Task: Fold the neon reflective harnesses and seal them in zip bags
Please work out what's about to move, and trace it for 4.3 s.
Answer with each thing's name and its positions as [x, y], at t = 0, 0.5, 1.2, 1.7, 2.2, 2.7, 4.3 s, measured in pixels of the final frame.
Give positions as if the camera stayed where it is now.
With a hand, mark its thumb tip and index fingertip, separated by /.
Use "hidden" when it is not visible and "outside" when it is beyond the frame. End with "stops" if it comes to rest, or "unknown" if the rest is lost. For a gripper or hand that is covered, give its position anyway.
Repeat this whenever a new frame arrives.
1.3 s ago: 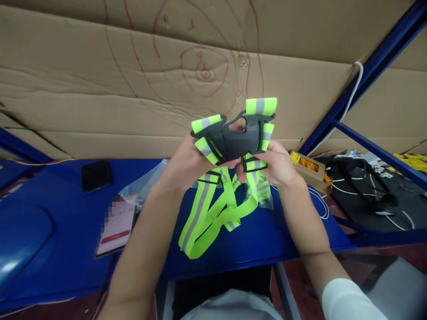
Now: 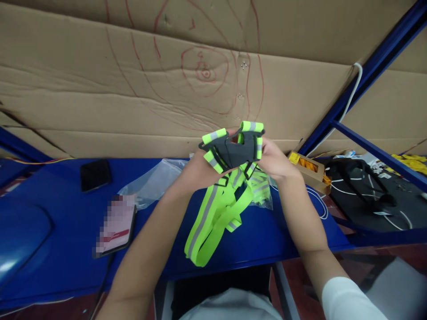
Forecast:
neon reflective harness with black buckles: [228, 176] [231, 177] [247, 178] [242, 175] [249, 185] [232, 172] [224, 164]
left hand: [243, 164]/[239, 141] [244, 162]/[235, 133] [263, 181]/[262, 162] [265, 172]/[259, 151] [248, 191]/[265, 176] [247, 157]/[253, 146] [231, 145]/[245, 144]
right hand: [240, 154]/[229, 133] [243, 174]/[227, 145] [256, 158]/[250, 146] [242, 153]/[232, 136] [263, 176]/[251, 173] [250, 154]/[236, 122] [236, 169]/[219, 143]

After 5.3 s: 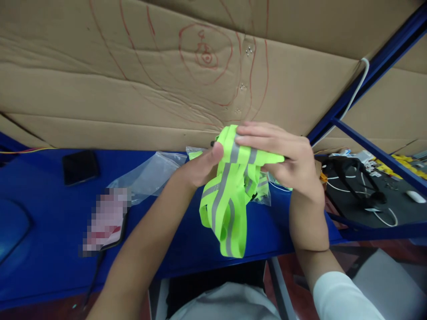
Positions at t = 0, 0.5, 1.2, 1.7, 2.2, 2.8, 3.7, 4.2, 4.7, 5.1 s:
neon reflective harness with black buckles: [232, 173] [225, 151] [216, 133] [225, 138] [237, 155] [241, 156] [235, 148] [219, 136] [236, 166] [229, 187]
right hand: [261, 155]/[236, 144] [248, 147]/[248, 112] [214, 157]/[210, 141] [233, 142]/[225, 127] [238, 145]/[237, 118] [246, 145]/[231, 137] [233, 148]/[230, 126] [236, 133]/[224, 122] [242, 169]/[235, 160] [231, 189]/[228, 174]

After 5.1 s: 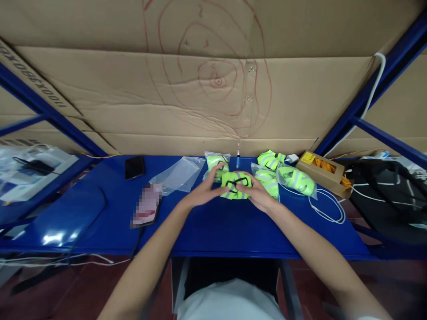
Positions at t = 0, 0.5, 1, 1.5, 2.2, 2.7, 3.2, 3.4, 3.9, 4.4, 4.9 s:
neon reflective harness with black buckles: [236, 185] [237, 182] [240, 184] [238, 198] [239, 200] [230, 203] [230, 208] [231, 207] [236, 199] [239, 194] [231, 218]
clear zip bag: [165, 180] [175, 177] [194, 207] [200, 208] [205, 212] [204, 198] [206, 199] [210, 198] [213, 196] [221, 203] [229, 211]
left hand: [226, 185]/[224, 162] [200, 177]/[188, 154] [221, 220]/[215, 182] [237, 220]/[223, 184] [244, 220]/[236, 189] [231, 212]/[230, 180] [233, 216]/[234, 186] [236, 211]/[240, 187] [232, 200]/[252, 195] [236, 199]/[259, 184] [241, 191]/[236, 169]
right hand: [236, 186]/[236, 174] [239, 178]/[239, 174] [240, 182]/[241, 174] [238, 196]/[237, 185] [234, 208]/[234, 191] [241, 210]/[230, 205] [238, 215]/[227, 201] [239, 212]/[228, 200] [244, 204]/[239, 198] [242, 202]/[242, 194] [240, 200]/[237, 191]

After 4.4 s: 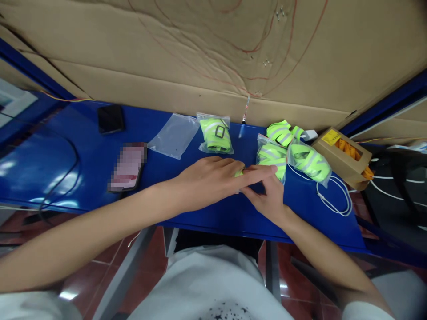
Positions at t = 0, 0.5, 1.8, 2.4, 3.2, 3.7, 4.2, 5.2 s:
neon reflective harness with black buckles: [238, 175] [223, 203] [204, 200] [206, 200] [201, 205] [205, 202] stops
clear zip bag: [213, 183] [223, 195] [206, 195] [207, 195] [203, 200] [205, 198] [205, 194] [206, 194]
left hand: [233, 180]/[269, 167] [242, 172]/[239, 140] [214, 179]/[222, 168] [211, 170]/[221, 175] [204, 178]/[209, 180] [202, 173]/[204, 178] [204, 163]/[208, 164] [205, 164]/[207, 167]
right hand: [240, 185]/[241, 175] [239, 182]/[236, 170] [233, 179]/[234, 181] [234, 177]/[233, 177] [231, 182]/[227, 187] [232, 180]/[231, 182] [233, 178]/[230, 175] [234, 177]/[237, 181]

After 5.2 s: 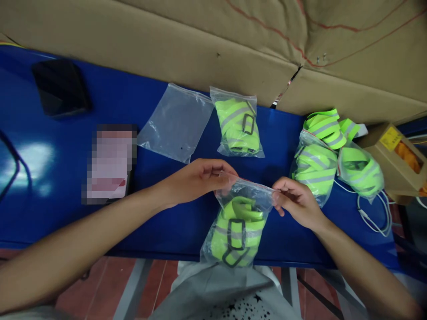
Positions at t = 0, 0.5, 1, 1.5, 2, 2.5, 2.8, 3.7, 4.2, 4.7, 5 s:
neon reflective harness with black buckles: [237, 233] [237, 231] [239, 231] [239, 231] [242, 242] [244, 238] [243, 239] [244, 237] [246, 240] [243, 246] [242, 252]
clear zip bag: [238, 223] [238, 222] [240, 223] [239, 224] [242, 233] [243, 230] [243, 230] [243, 232] [244, 236] [241, 242] [240, 249]
left hand: [238, 182]/[237, 183] [238, 185]/[237, 184] [241, 187]/[240, 186] [241, 187]/[240, 187] [241, 194]/[236, 199] [239, 188]/[235, 192] [239, 188]/[234, 192] [242, 191]/[238, 195] [244, 194]/[241, 197] [242, 196]/[241, 200] [243, 199]/[240, 203]
right hand: [271, 195]/[272, 198] [272, 193]/[275, 198] [270, 195]/[272, 198] [267, 196]/[266, 196] [263, 202]/[264, 206] [264, 195]/[266, 200] [263, 198]/[263, 197] [252, 196]/[252, 196] [251, 198]/[252, 199] [245, 201]/[246, 199] [247, 202]/[247, 202]

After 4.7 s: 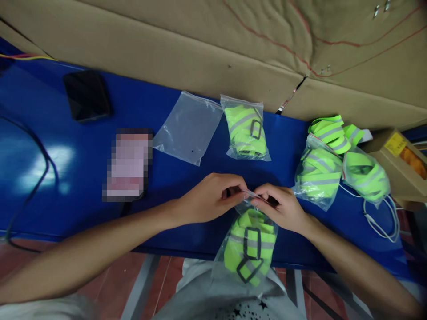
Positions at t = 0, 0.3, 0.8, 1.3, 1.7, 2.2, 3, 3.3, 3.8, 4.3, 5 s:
neon reflective harness with black buckles: [250, 245] [248, 247] [242, 229] [146, 159] [198, 120] [208, 130] [213, 134] stops
clear zip bag: [248, 242] [246, 244] [241, 220] [138, 145] [198, 113] [206, 124] [212, 133] stops
clear zip bag: [189, 127] [189, 127] [189, 127] [189, 127] [189, 127] [189, 127] [167, 121] [179, 104] [245, 84] [245, 116] [245, 116]
bagged neon harness: [319, 173] [319, 173] [319, 173] [319, 173] [321, 172] [284, 143] [289, 137] stops
neon reflective harness bundle: [334, 133] [334, 133] [334, 133] [334, 133] [334, 133] [334, 133] [334, 131] [335, 131] [352, 125] [289, 174] [284, 190]
left hand: [250, 196]/[248, 200] [252, 199]/[248, 203] [252, 237]/[244, 181] [158, 183]/[114, 151] [203, 117]/[174, 95] [204, 127]/[190, 108] [170, 148]/[154, 101] [187, 146]/[184, 111] [259, 132]/[251, 114] [297, 165]/[283, 137] [307, 221]/[307, 165]
right hand: [252, 201]/[253, 200] [254, 202]/[254, 202] [278, 199]/[271, 201] [273, 199]/[263, 194] [294, 177]/[298, 158] [294, 134]/[292, 118] [328, 142]/[332, 126] [331, 140]/[335, 124] [390, 130]/[358, 118] [309, 181]/[312, 152] [288, 205]/[324, 166]

